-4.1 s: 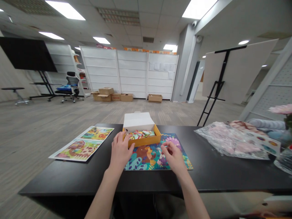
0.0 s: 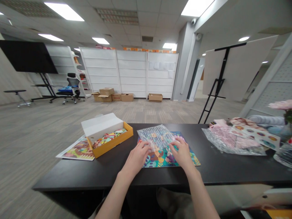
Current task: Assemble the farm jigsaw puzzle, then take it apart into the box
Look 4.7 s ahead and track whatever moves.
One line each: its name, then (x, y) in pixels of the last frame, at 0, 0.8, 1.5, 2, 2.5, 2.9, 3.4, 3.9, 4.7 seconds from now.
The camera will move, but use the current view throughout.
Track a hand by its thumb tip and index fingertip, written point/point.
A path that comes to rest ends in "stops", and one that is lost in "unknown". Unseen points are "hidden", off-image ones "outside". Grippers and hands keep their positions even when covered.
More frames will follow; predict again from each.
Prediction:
clear plastic bag: (156, 137) (153, 135) (149, 136) stops
teal leaf-patterned puzzle section: (139, 160) (139, 160) (139, 160) (146, 162) (146, 158) (146, 159) (147, 152) stops
left hand: (147, 151)/(152, 150) (148, 152)/(149, 146) (145, 163)/(144, 159) (142, 167)/(143, 161) (142, 164)/(144, 161) (143, 166)/(144, 161) (141, 156)/(145, 157) (140, 159)/(145, 159) (140, 152)/(144, 147)
right hand: (170, 145)/(169, 145) (160, 150)/(158, 148) (160, 160)/(160, 159) (157, 168)/(157, 159) (151, 167)/(151, 160) (150, 164)/(150, 162) (151, 152)/(149, 158) (152, 157)/(148, 158) (153, 158)/(146, 160)

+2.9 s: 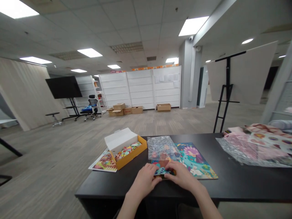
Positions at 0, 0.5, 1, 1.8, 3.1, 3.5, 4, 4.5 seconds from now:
teal leaf-patterned puzzle section: (162, 170) (163, 164) (164, 165) (163, 166) (162, 165) (163, 164) (165, 165) (165, 159)
left hand: (160, 178)/(160, 173) (157, 167)/(160, 169) (156, 170)/(161, 170) (156, 164)/(159, 159) (158, 164)/(159, 166) (160, 162)/(162, 166) (163, 162)/(165, 169) (164, 160)/(166, 160)
right hand: (166, 175)/(166, 174) (166, 164)/(165, 170) (167, 169)/(163, 169) (169, 170)/(162, 172) (168, 167)/(165, 167) (169, 177)/(166, 175) (168, 167)/(168, 167) (170, 160)/(170, 160)

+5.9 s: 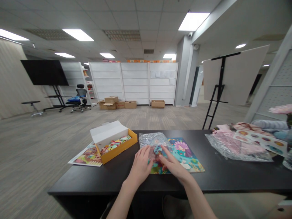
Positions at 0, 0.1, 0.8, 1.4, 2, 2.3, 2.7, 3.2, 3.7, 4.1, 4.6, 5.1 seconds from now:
orange and teal puzzle section: hidden hidden (162, 165) (163, 164) (162, 160) (161, 155) (158, 151) hidden hidden hidden hidden hidden
dark floral puzzle section: hidden hidden hidden hidden hidden hidden hidden (174, 165) (174, 163) (171, 163) (159, 151) (161, 154)
left hand: (151, 159)/(152, 148) (151, 161)/(151, 149) (163, 175)/(162, 169) (162, 172)/(164, 163) (161, 168)/(162, 159) (154, 162)/(153, 153) (152, 162)/(152, 149) (174, 177)/(172, 165) (172, 166)/(173, 163) (174, 172)/(173, 164) (152, 156)/(153, 148) (157, 157)/(156, 155)
right hand: (160, 155)/(159, 146) (160, 158)/(159, 147) (168, 161)/(166, 163) (168, 167)/(164, 163) (168, 163)/(164, 162) (165, 159)/(163, 154) (163, 159)/(160, 150) (177, 158)/(175, 158) (175, 159)/(174, 163) (173, 160)/(174, 164) (164, 156)/(162, 152) (172, 154)/(170, 154)

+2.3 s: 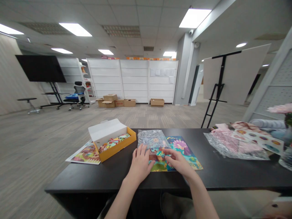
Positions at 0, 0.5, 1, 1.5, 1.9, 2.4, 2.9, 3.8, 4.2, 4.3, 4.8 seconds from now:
dark floral puzzle section: hidden hidden (173, 163) (172, 161) (170, 161) (158, 149) (160, 152) hidden hidden hidden hidden
white-flowered puzzle section: hidden hidden hidden hidden hidden hidden hidden (181, 162) (179, 160) (180, 159) (165, 155)
left hand: (152, 160)/(151, 151) (151, 160)/(150, 147) (173, 175)/(171, 163) (171, 164)/(171, 161) (173, 170)/(172, 162) (151, 154)/(152, 146) (156, 155)/(155, 153) (180, 166)/(178, 162) (180, 169)/(178, 160) (178, 166)/(176, 159) (149, 153)/(151, 151)
right hand: (164, 157)/(161, 152) (162, 157)/(159, 148) (175, 156)/(174, 156) (173, 157)/(173, 161) (171, 158)/(173, 162) (163, 154)/(160, 150) (171, 153)/(169, 152) (183, 155)/(182, 158) (180, 158)/(180, 157) (181, 156)/(180, 156) (169, 154)/(167, 155)

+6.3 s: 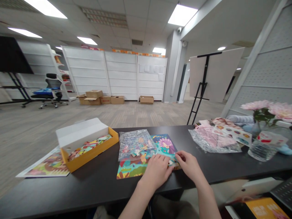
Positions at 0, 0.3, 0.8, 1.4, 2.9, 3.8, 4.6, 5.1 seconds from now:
turquoise puzzle section: (173, 162) (173, 159) (155, 157) (134, 154) hidden hidden hidden hidden
green corner puzzle section: hidden hidden hidden (180, 164) (180, 160) (184, 160) (134, 151) hidden
left hand: (172, 167)/(170, 163) (171, 166)/(170, 162) (136, 153)/(136, 157) (127, 160)/(132, 150) (138, 158)/(139, 160) (126, 162)/(128, 162) (126, 161)/(130, 149) (124, 160)/(129, 152)
right hand: (176, 155)/(175, 158) (175, 156)/(173, 158) (161, 154)/(160, 156) (134, 161)/(134, 151) (178, 163)/(176, 156) (180, 164)/(180, 157) (137, 153)/(138, 143) (135, 165)/(133, 165)

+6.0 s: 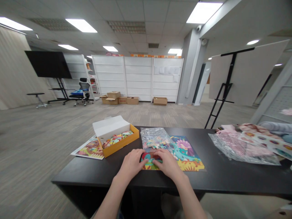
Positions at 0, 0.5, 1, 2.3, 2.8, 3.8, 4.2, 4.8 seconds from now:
red and blue puzzle section: (148, 155) (149, 154) (149, 154) (147, 154) (147, 153) (148, 154) (155, 154) (158, 148)
left hand: (146, 159)/(146, 154) (146, 157)/(147, 154) (146, 157)/(148, 155) (142, 156)/(144, 158) (143, 153)/(145, 155) (142, 155)/(144, 157) (151, 159)/(152, 159) (152, 154)/(151, 145)
right hand: (154, 161)/(153, 158) (154, 161)/(151, 155) (154, 161)/(150, 155) (152, 160)/(150, 155) (151, 159)/(150, 155) (150, 160)/(148, 154) (160, 153)/(158, 154) (162, 146)/(159, 148)

